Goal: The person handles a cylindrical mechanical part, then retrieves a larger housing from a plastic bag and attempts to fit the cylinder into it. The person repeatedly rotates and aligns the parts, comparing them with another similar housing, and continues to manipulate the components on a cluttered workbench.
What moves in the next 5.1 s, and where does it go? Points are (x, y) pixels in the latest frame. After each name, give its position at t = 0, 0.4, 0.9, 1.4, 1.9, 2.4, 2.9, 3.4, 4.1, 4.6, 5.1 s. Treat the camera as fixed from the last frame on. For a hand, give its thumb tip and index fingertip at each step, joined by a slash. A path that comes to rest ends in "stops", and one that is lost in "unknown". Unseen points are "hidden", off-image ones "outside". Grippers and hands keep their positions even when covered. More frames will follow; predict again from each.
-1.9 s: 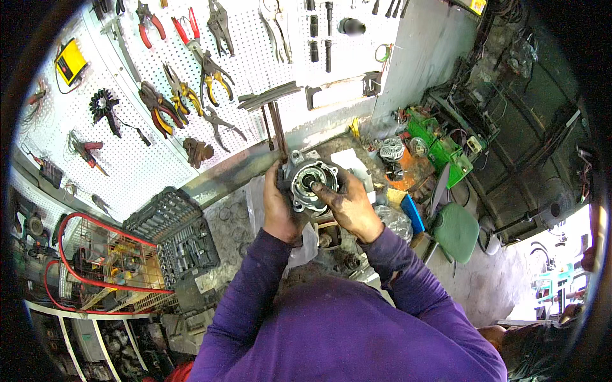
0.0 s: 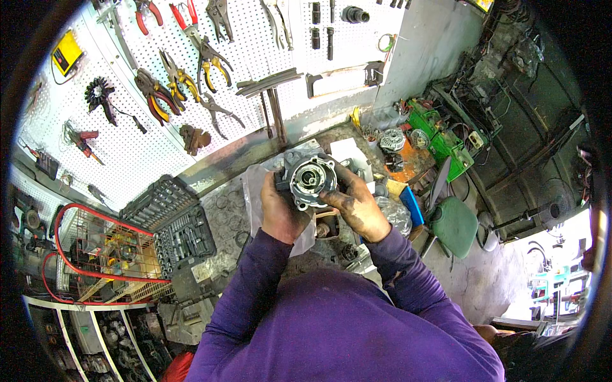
silver metal starter housing: (309, 180) (309, 179) (313, 181) (316, 183) (317, 183) (321, 193) (297, 212) (287, 218) (299, 199) stops
dark round housing with central bearing: (348, 253) (348, 253) (348, 253) (348, 253) (348, 253) (348, 253) (347, 254) (346, 254) (352, 232) (355, 221) (355, 221)
left hand: (275, 168)/(305, 157) (275, 166)/(304, 156) (281, 169)/(308, 159) (284, 172)/(313, 164) (276, 169)/(314, 163) (279, 176)/(320, 177) (253, 200)/(292, 192) (248, 203)/(278, 196) (259, 186)/(294, 185) (267, 183)/(299, 178) (268, 185)/(302, 180)
right hand: (322, 193)/(322, 159) (328, 196)/(322, 154) (336, 187)/(325, 157) (333, 196)/(324, 161) (337, 194)/(325, 157) (332, 193)/(330, 166) (352, 264)/(348, 242) (347, 263)/(344, 245) (348, 246)/(346, 215) (352, 240)/(350, 200) (357, 240)/(350, 200)

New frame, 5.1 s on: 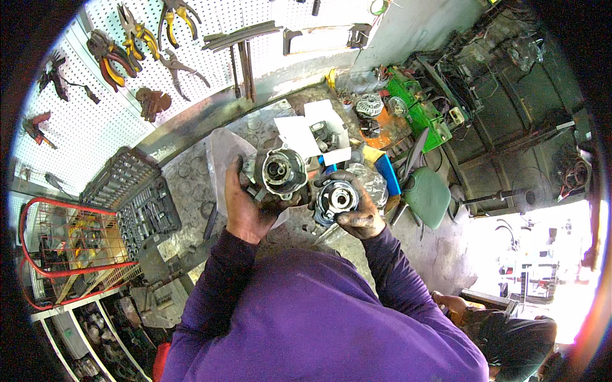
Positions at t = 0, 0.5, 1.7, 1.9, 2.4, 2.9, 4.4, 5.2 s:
silver metal starter housing: (278, 172) (278, 172) (281, 174) (282, 175) (283, 177) (283, 177) (279, 181) (279, 187)
dark round housing with central bearing: (338, 199) (338, 198) (337, 198) (337, 198) (336, 197) (334, 199) (318, 217) (320, 221)
left hand: (237, 157)/(276, 151) (239, 157)/(277, 152) (241, 160)/(280, 156) (242, 160)/(281, 156) (243, 161)/(283, 156) (240, 164)/(282, 159) (231, 164)/(273, 156) (236, 171)/(277, 163)
right hand: (341, 222)/(331, 174) (344, 220)/(333, 171) (342, 219)/(331, 172) (343, 218)/(332, 171) (345, 216)/(331, 172) (342, 213)/(332, 179) (316, 218)/(322, 205) (301, 176)/(289, 165)

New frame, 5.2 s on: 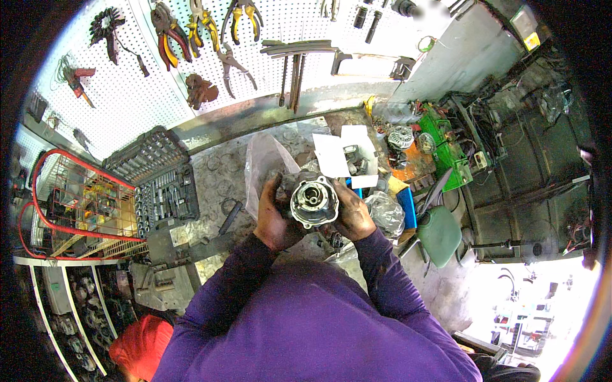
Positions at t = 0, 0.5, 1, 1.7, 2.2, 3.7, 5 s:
silver metal starter housing: (310, 200) (304, 189) (193, 260) (219, 326) (218, 326) (273, 218) (297, 212)
left hand: (274, 175)/(315, 177) (258, 165)/(295, 162) (161, 266)/(183, 244) (193, 332)/(208, 313) (191, 331)/(210, 312) (230, 200)/(261, 188) (259, 190)/(292, 181)
right hand: (331, 193)/(321, 181) (345, 189)/(335, 174) (330, 264)/(330, 250) (254, 283)/(242, 275) (245, 287)/(234, 281) (343, 239)/(347, 228) (303, 220)/(304, 181)

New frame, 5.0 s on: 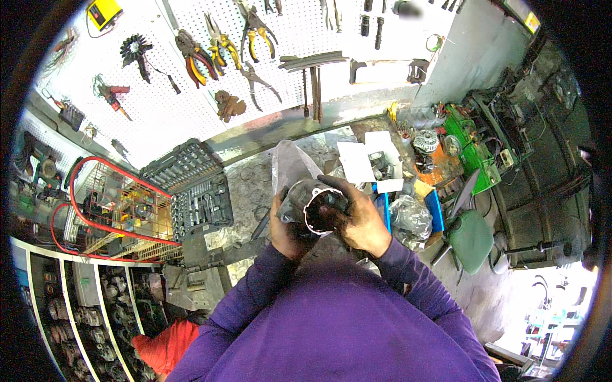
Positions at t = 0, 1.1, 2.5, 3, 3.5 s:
silver metal starter housing: (317, 208) (341, 204) (359, 237) (363, 225) (359, 214)
left hand: (283, 190)/(313, 181) (334, 220)/(311, 180) (325, 236)/(335, 218) (339, 230)/(340, 204) (335, 215)/(336, 197)
right hand: (321, 215)/(322, 180) (379, 202)/(346, 167) (381, 216)/(367, 204) (382, 206)/(372, 192) (380, 192)/(369, 180)

